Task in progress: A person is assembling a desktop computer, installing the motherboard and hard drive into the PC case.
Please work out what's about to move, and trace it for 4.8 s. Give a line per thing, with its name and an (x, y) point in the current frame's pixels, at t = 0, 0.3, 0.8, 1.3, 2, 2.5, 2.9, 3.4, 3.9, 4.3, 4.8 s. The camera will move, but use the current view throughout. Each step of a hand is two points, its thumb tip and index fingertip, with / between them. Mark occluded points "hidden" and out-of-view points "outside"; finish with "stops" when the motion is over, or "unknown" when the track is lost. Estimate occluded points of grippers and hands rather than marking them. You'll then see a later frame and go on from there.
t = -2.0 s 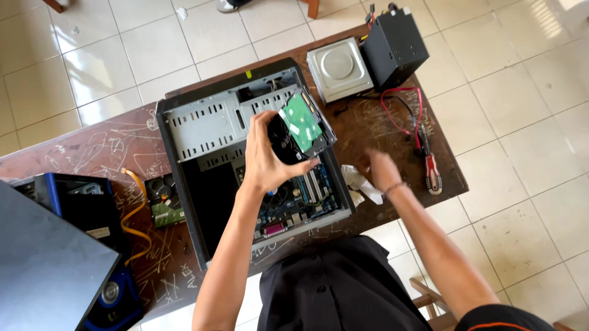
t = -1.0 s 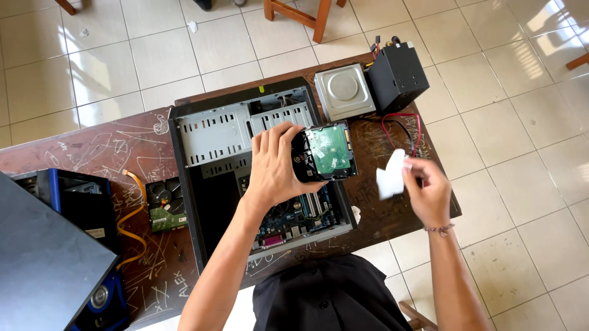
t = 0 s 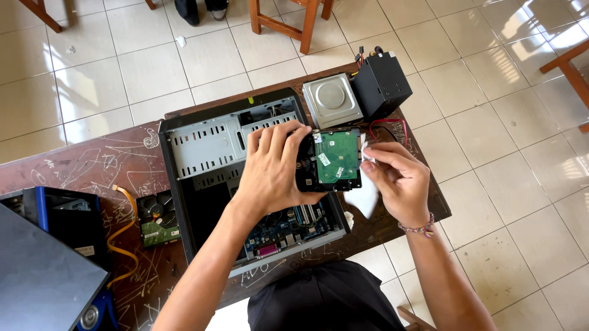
hard drive with green circuit board: (323, 161) (293, 172) (277, 179) (279, 176) (284, 177) (286, 176) (284, 171) (277, 166) (279, 171) stops
white tissue: (364, 190) (339, 190) (320, 194) (320, 187) (324, 193) (329, 187) (327, 184) (335, 185) (322, 196) stops
left hand: (318, 193)/(309, 129) (286, 204)/(276, 142) (273, 208)/(259, 152) (274, 204)/(260, 150) (278, 205)/(266, 150) (284, 206)/(269, 149) (284, 203)/(269, 145) (278, 195)/(254, 137) (281, 197)/(260, 143) (281, 194)/(261, 143) (280, 200)/(260, 148)
right hand: (366, 161)/(364, 152) (334, 163)/(336, 153) (311, 160)/(328, 141) (313, 152)/(326, 135) (318, 154)/(330, 139) (321, 150)/(333, 134) (317, 143)/(331, 132) (331, 148)/(350, 132) (317, 154)/(334, 145) (317, 152)/(331, 144) (318, 153)/(336, 146)

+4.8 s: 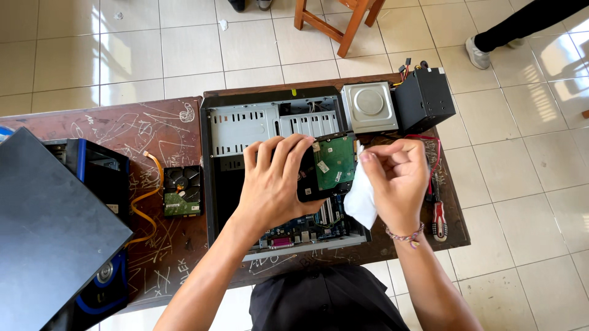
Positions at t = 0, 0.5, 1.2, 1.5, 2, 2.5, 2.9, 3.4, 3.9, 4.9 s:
hard drive with green circuit board: (322, 166) (322, 173) (322, 173) (321, 168) (321, 169) (288, 169) (299, 173) (282, 157) (302, 180) (288, 184)
white tissue: (361, 195) (364, 200) (360, 199) (368, 200) (360, 200) (386, 178) (346, 123) (273, 186) (301, 137) (307, 188)
left hand: (316, 194)/(312, 138) (314, 199)/(315, 144) (317, 201)/(315, 144) (315, 200)/(311, 139) (315, 196)/(311, 140) (283, 194)/(294, 148) (270, 171)/(318, 156) (251, 148)/(301, 139) (290, 167)/(325, 169) (260, 172)/(304, 166)
right hand: (364, 154)/(385, 150) (359, 157)/(378, 150) (362, 158)/(378, 152) (371, 162)/(390, 154) (360, 158)/(376, 157) (401, 140)/(401, 137) (375, 110)/(371, 100) (277, 204)/(266, 161) (310, 141)/(310, 94) (309, 194)/(304, 155)

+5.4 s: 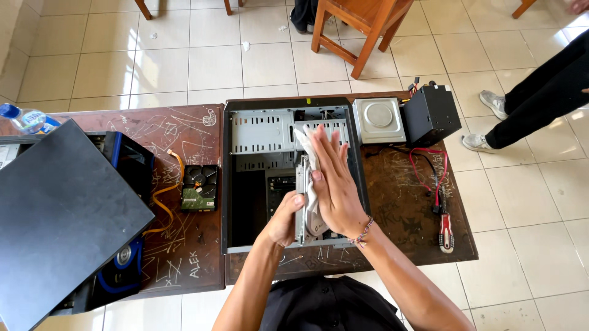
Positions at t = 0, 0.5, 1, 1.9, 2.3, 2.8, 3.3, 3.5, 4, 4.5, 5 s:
hard drive with green circuit board: (308, 198) (310, 172) (323, 174) (341, 179) (334, 173) (332, 177) (331, 175) (330, 176) (326, 178) stops
white tissue: (311, 179) (373, 178) (350, 185) (370, 194) (365, 200) (356, 194) (352, 192) (353, 193) (352, 189) stops
left hand: (308, 198)/(321, 191) (322, 204)/(293, 146) (321, 204)/(311, 145) (326, 204)/(340, 157) (323, 200)/(332, 149) (321, 204)/(330, 155) (320, 202)/(328, 153) (320, 202)/(327, 153) (317, 206)/(323, 155) (315, 203)/(322, 155) (314, 202)/(320, 155)
right hand: (317, 171)/(314, 135) (375, 154)/(375, 145) (352, 162)/(350, 156) (377, 166)/(378, 162) (371, 175)/(372, 171) (361, 175)/(362, 171) (359, 174)/(359, 169) (358, 174)/(358, 169) (356, 170)/(357, 165) (353, 167)/(353, 162) (349, 166)/(351, 161)

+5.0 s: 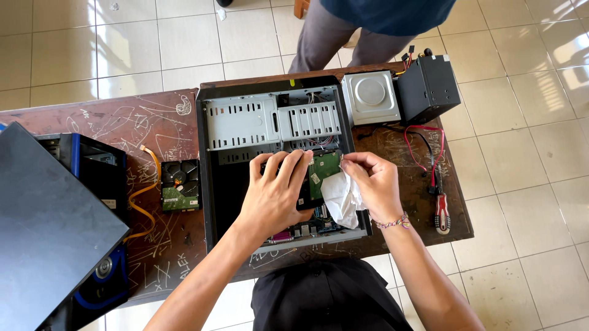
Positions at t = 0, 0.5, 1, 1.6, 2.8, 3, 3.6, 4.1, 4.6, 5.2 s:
hard drive with green circuit board: (314, 179) (313, 181) (314, 183) (313, 184) (317, 176) (314, 176) (302, 180) (303, 174) (296, 186) (306, 204)
white tissue: (341, 198) (344, 202) (345, 201) (344, 203) (386, 205) stops
left hand: (305, 205)/(308, 156) (305, 207)/(306, 157) (307, 211)/(307, 158) (308, 213)/(306, 158) (328, 196)/(303, 150) (328, 198)/(296, 151) (320, 198)/(283, 163) (310, 205)/(288, 145) (314, 200)/(287, 156) (312, 216)/(293, 171)
right hand: (342, 162)/(343, 156) (338, 166)/(340, 159) (342, 166)/(344, 159) (343, 170)/(344, 164) (388, 153)/(384, 155) (363, 172)/(350, 151) (331, 197)/(333, 183) (334, 171)/(336, 155) (302, 206)/(313, 178) (320, 182)/(314, 165)

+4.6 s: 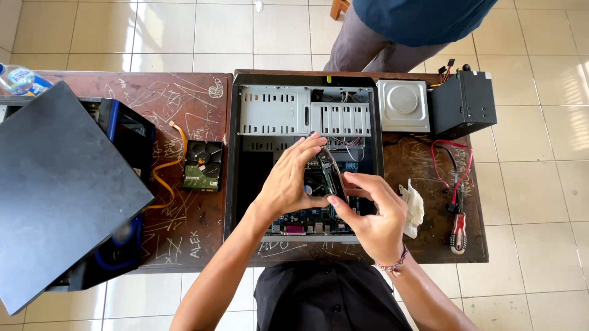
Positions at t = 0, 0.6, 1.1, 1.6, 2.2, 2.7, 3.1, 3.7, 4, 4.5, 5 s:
hard drive with green circuit board: (327, 177) (330, 198) (332, 198) (332, 190) (330, 196) (334, 188) (333, 178) (324, 171) (331, 178) (345, 181) (349, 179)
left hand: (339, 196)/(322, 147) (333, 211)/(324, 163) (332, 213)/(337, 185) (312, 205)/(326, 172) (330, 176)/(317, 160) (333, 169)/(326, 157) (315, 198)/(308, 186) (327, 196)/(314, 168) (337, 206)/(329, 182) (304, 156)/(306, 158) (320, 150)/(322, 153)
right hand: (331, 197)/(347, 172) (349, 178)/(343, 162) (347, 185)/(325, 183) (345, 195)/(334, 167) (338, 209)/(337, 172) (344, 178)/(336, 158) (354, 167)/(341, 159) (330, 160)/(321, 167) (329, 168)/(323, 172) (348, 165)/(336, 166) (353, 165)/(345, 166)

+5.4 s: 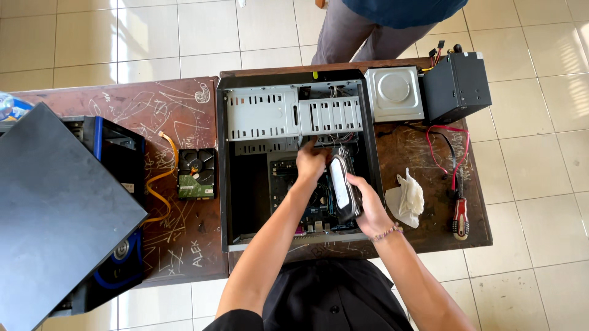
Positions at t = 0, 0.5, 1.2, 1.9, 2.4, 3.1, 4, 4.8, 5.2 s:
hard drive with green circuit board: (343, 187) (348, 192) (350, 192) (347, 183) (330, 170) (317, 163) (319, 164) (314, 157) (313, 152)
left hand: (325, 149)/(316, 142) (323, 141)/(325, 143) (338, 140)/(338, 143) (338, 136)/(340, 138) (330, 143)/(319, 143) (319, 142)/(308, 138) (328, 145)/(310, 151) (319, 143)/(301, 144) (314, 140)/(303, 141)
right hand: (347, 174)/(338, 178) (355, 187)/(344, 186) (354, 183)/(346, 185) (351, 175)/(346, 182) (326, 158)/(325, 168) (315, 185)/(323, 165) (310, 176)/(310, 177) (308, 181)/(309, 168) (306, 171)/(309, 153)

